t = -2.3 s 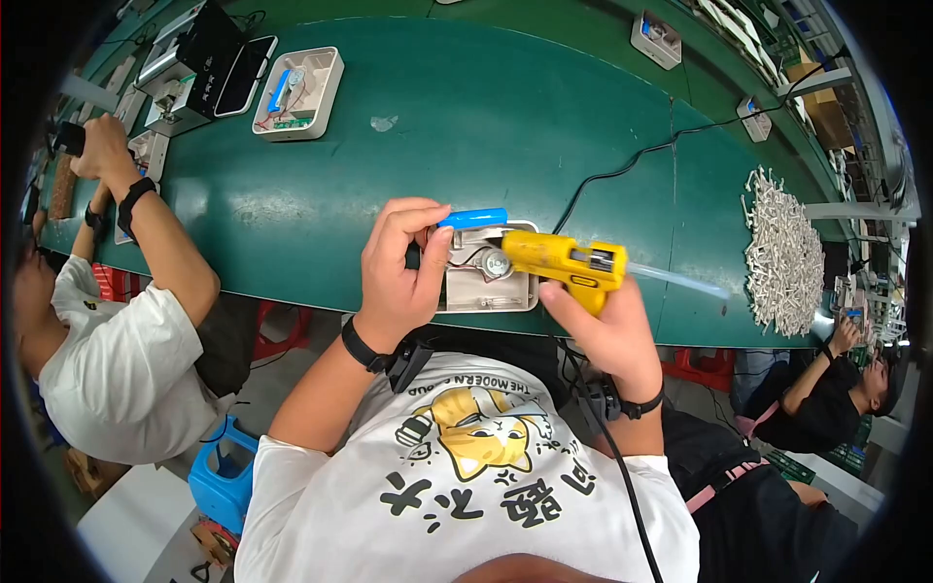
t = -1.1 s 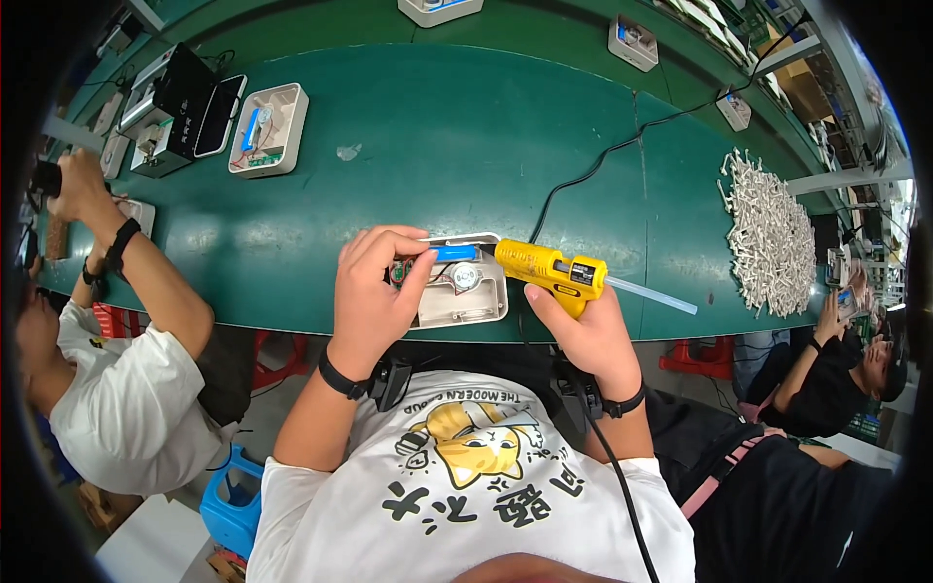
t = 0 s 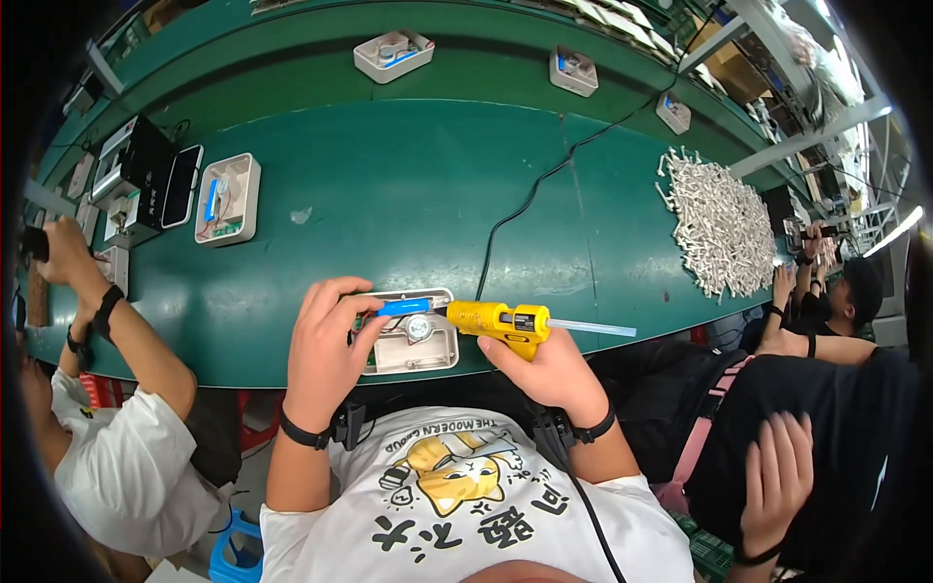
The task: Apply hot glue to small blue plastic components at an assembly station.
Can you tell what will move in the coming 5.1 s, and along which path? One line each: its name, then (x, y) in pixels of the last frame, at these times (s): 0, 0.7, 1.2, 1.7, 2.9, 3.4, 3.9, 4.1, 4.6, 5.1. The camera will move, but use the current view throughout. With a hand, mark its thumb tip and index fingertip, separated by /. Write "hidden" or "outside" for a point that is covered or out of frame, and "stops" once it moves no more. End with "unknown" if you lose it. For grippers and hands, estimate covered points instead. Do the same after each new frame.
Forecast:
yellow hot glue gun: (500, 321) (512, 315) (518, 324) (517, 332) (498, 315) (587, 307) (559, 289) (554, 279) (576, 270) (595, 286)
white plastic housing: (408, 332) (410, 329) (416, 337) (417, 337) (417, 338) (361, 119) (460, 50) (447, 42) (443, 44) (436, 46)
blue cylindrical battery: (402, 306) (413, 306) (416, 309) (415, 309) (408, 311) (344, 106) hidden hidden hidden (423, 39)
white plastic housing: (394, 55) (394, 55) (394, 55) (394, 55) (394, 55) (394, 55) (394, 55) (394, 55) (519, 101) (426, 272)
blue cylindrical battery: (399, 58) (399, 58) (399, 58) (399, 58) (399, 58) (399, 58) (448, 72) (465, 77) (500, 91) (434, 260)
left hand: (380, 318)/(374, 306) (388, 304)/(384, 297) (392, 309)/(399, 297) (391, 313)/(400, 298) (360, 328)/(379, 303) (318, 114)/(323, 106) (426, 70)/(424, 33) (417, 57)/(411, 29) (455, 104)/(439, 90) (417, 314)/(401, 307)
right hand: (485, 346)/(485, 327) (495, 337)/(490, 314) (497, 352)/(500, 326) (494, 360)/(500, 340) (475, 353)/(480, 340) (564, 320)/(560, 316) (539, 308)/(539, 294) (537, 298)/(538, 277) (565, 281)/(553, 263) (583, 292)/(559, 296)

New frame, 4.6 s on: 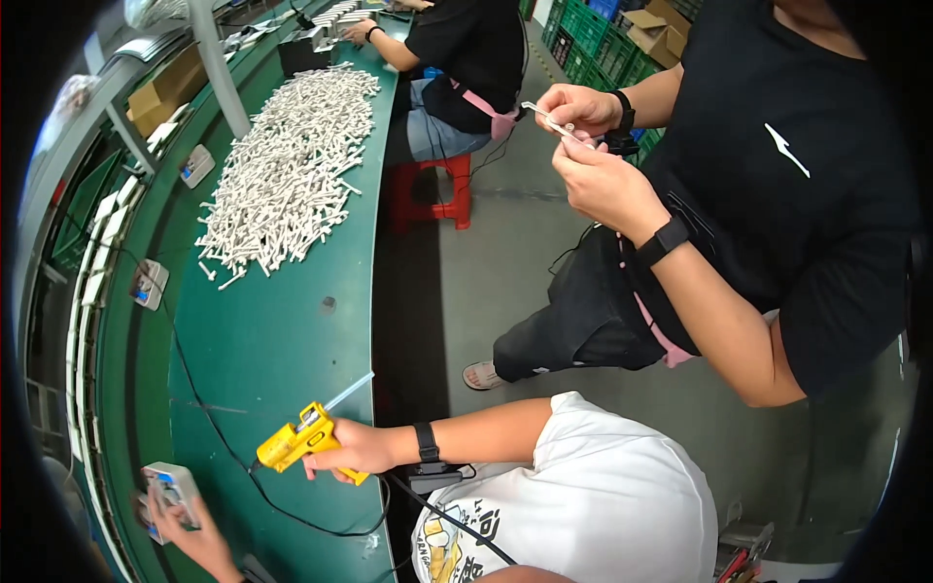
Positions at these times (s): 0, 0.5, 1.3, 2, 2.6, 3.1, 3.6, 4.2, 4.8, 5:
yellow hot glue gun: (302, 440) (315, 425) (316, 418) (304, 447) (321, 538) (333, 545) (337, 506) (336, 504) (325, 507) (335, 500)
white plastic housing: (134, 473) (121, 496) stops
white plastic housing: (172, 497) outside (328, 578) (342, 562) stops
blue cylindrical battery: (169, 487) outside outside outside outside outside outside outside outside outside
left hand: (189, 502)/(182, 515) (352, 568)/(345, 582) (321, 579)/outside (322, 564)/(310, 565) outside outside/(284, 582) (310, 572)/(298, 570) (323, 568)/(314, 570) (317, 566)/(310, 561) (320, 565)/(314, 560)
right hand: (309, 464)/(298, 461) (320, 443)/(328, 459) (331, 428)/(326, 434) (325, 468)/(319, 461) (339, 556)/(330, 544) (352, 564)/(340, 548) (357, 531)/(346, 515) (353, 532)/(340, 512) (345, 532)/(334, 516) (358, 526)/(347, 509)

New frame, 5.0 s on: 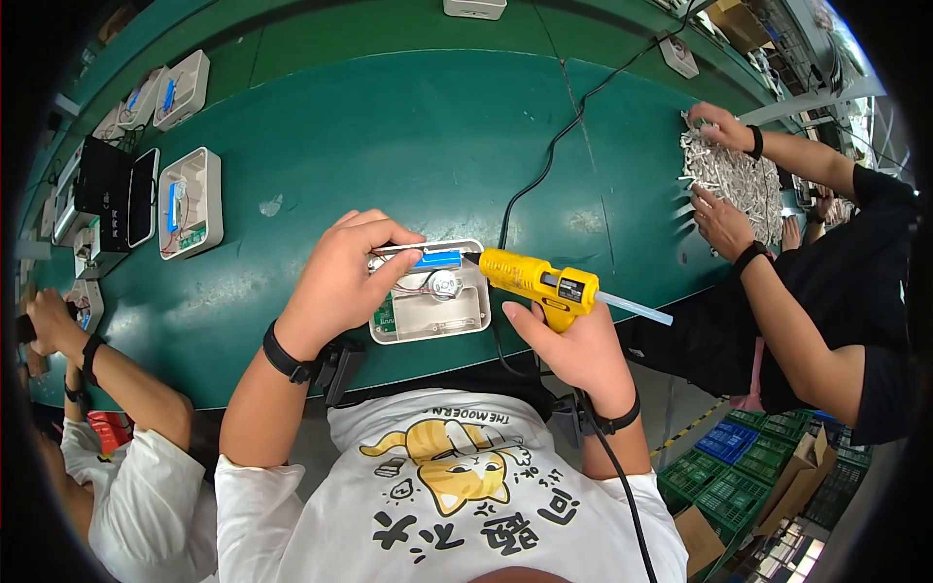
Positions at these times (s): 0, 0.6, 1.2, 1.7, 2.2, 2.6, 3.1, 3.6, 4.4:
yellow hot glue gun: (541, 281) (543, 294) (485, 293) (476, 274) (602, 272) (610, 262) stops
white plastic housing: (429, 291) (428, 292) (428, 296) (427, 286) (410, 262) (382, 91) outside stops
blue cylindrical battery: (433, 259) (425, 259) (418, 265) (396, 260) (417, 236) (367, 73) outside stops
white plastic housing: (181, 90) (181, 90) (181, 90) (181, 90) (181, 90) (181, 90) (234, 61) (350, 76) (433, 264)
blue cylindrical battery: (169, 95) (169, 95) (169, 95) (169, 95) (169, 95) (169, 95) (219, 63) (336, 59) (439, 235)
left hand: (412, 257)/(414, 246) (400, 260)/(418, 245) (386, 286)/(426, 245) (379, 266)/(419, 232) (344, 232)/(374, 219) (329, 111)/(334, 86) (267, 84)/(240, 62) (334, 136)/(316, 120) (400, 240)/(390, 235)
right hand: (512, 313)/(522, 294) (514, 324)/(524, 303) (463, 329)/(473, 311) (457, 322)/(463, 299) (576, 294)/(572, 287) (587, 280)/(581, 273) (595, 278)/(588, 275) (598, 277)/(589, 276) (588, 274)/(578, 251)

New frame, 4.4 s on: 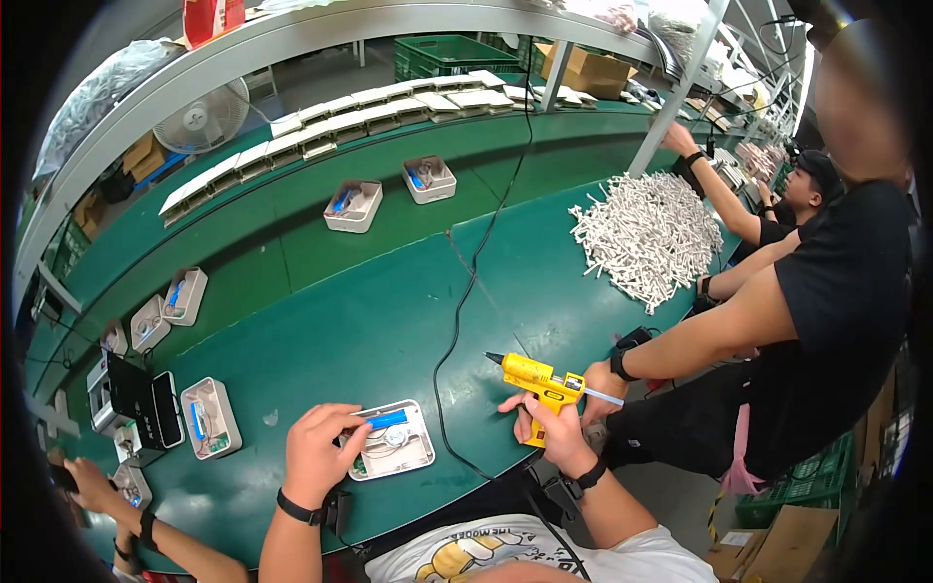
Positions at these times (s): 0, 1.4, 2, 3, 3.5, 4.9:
yellow hot glue gun: (542, 383) (532, 383) (511, 399) (490, 418) (493, 418) (477, 422)
white plastic housing: (388, 440) (407, 441) (407, 441) (407, 441) (407, 441) (403, 449)
blue cylindrical battery: (383, 420) (404, 431) (353, 392) (373, 415) (388, 421) (403, 428)
left hand: (368, 427)/(360, 426) (389, 431)/(383, 420) (369, 400)/(356, 386) (380, 406)/(377, 392) (397, 415)/(384, 407) (381, 428)/(379, 421)
right hand: (529, 401)/(517, 385) (521, 399)/(508, 387) (497, 421)/(484, 400) (474, 449)/(473, 429) (475, 441)/(475, 419) (466, 452)/(471, 447)

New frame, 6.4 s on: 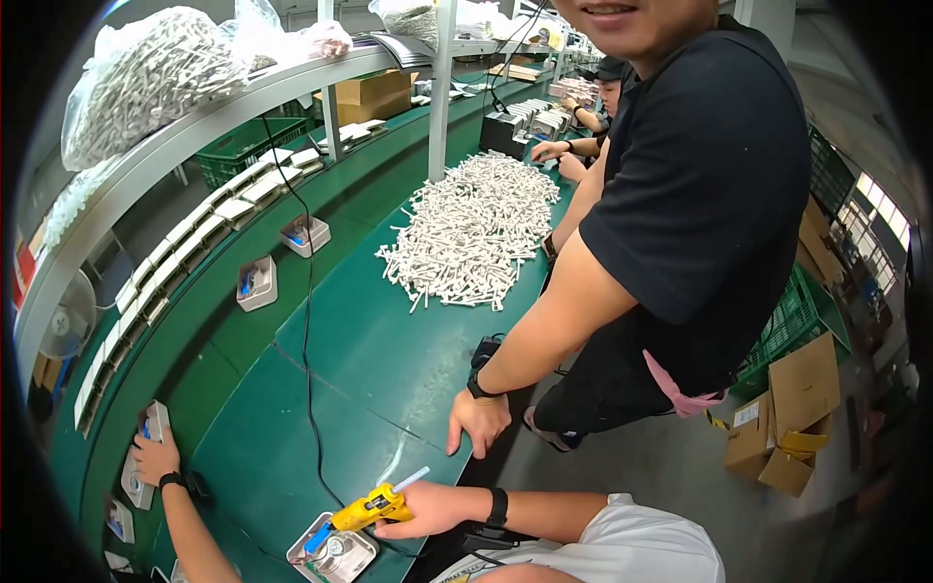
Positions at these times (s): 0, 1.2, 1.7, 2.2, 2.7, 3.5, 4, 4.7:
yellow hot glue gun: (372, 509) (379, 506) (397, 490) (398, 487) (383, 492) (373, 502) (391, 505) (366, 530)
white plastic housing: (155, 426) (169, 419) (170, 417) (197, 466) (238, 550) (240, 573) stops
white plastic housing: (138, 478) (138, 478) (146, 474) (162, 501) (185, 544) stops
left hand: (165, 433)/(135, 434) (180, 432)/(150, 434) (186, 431)/(155, 427) (219, 490)/(178, 474) (255, 576)/(209, 547) outside/(314, 557) stops
right hand: (382, 530)/(378, 520) (385, 531)/(377, 522) (401, 513)/(386, 504) (404, 513)/(391, 505) (388, 519)/(374, 507) (374, 527)/(370, 510) (391, 534)/(389, 518) (371, 559)/(363, 541)

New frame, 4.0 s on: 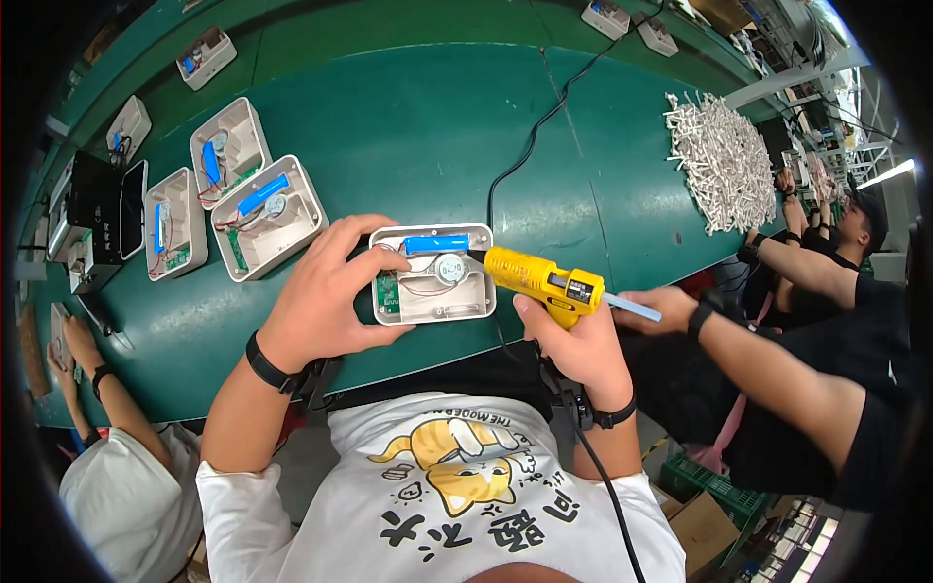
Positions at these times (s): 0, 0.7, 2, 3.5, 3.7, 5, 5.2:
yellow hot glue gun: (545, 283) (502, 283) (537, 274) (611, 239) (621, 249) (583, 232) (583, 234)
white plastic housing: (433, 274) (438, 275) (430, 266) (463, 8) stops
blue cylindrical battery: (436, 243) (442, 243) (432, 233) outside stops
white plastic housing: (206, 57) (206, 57) (206, 57) (335, 18) (431, 131) (410, 290) (410, 290)
blue cylindrical battery: (189, 63) (189, 63) (189, 63) hidden (412, 109) (396, 222) (377, 212)
left hand: (399, 320)/(399, 269) (392, 318)/(402, 271) (389, 307)/(394, 267) (338, 44)/(312, 44) (409, 182)/(380, 173) (385, 252)/(367, 255) (370, 240)/(349, 246)
right hand: (517, 309)/(519, 290) (474, 317)/(475, 290) (508, 303)/(504, 260) (599, 260)/(589, 251) (617, 263)/(596, 255) (565, 255)/(557, 236) (559, 259)/(557, 236)

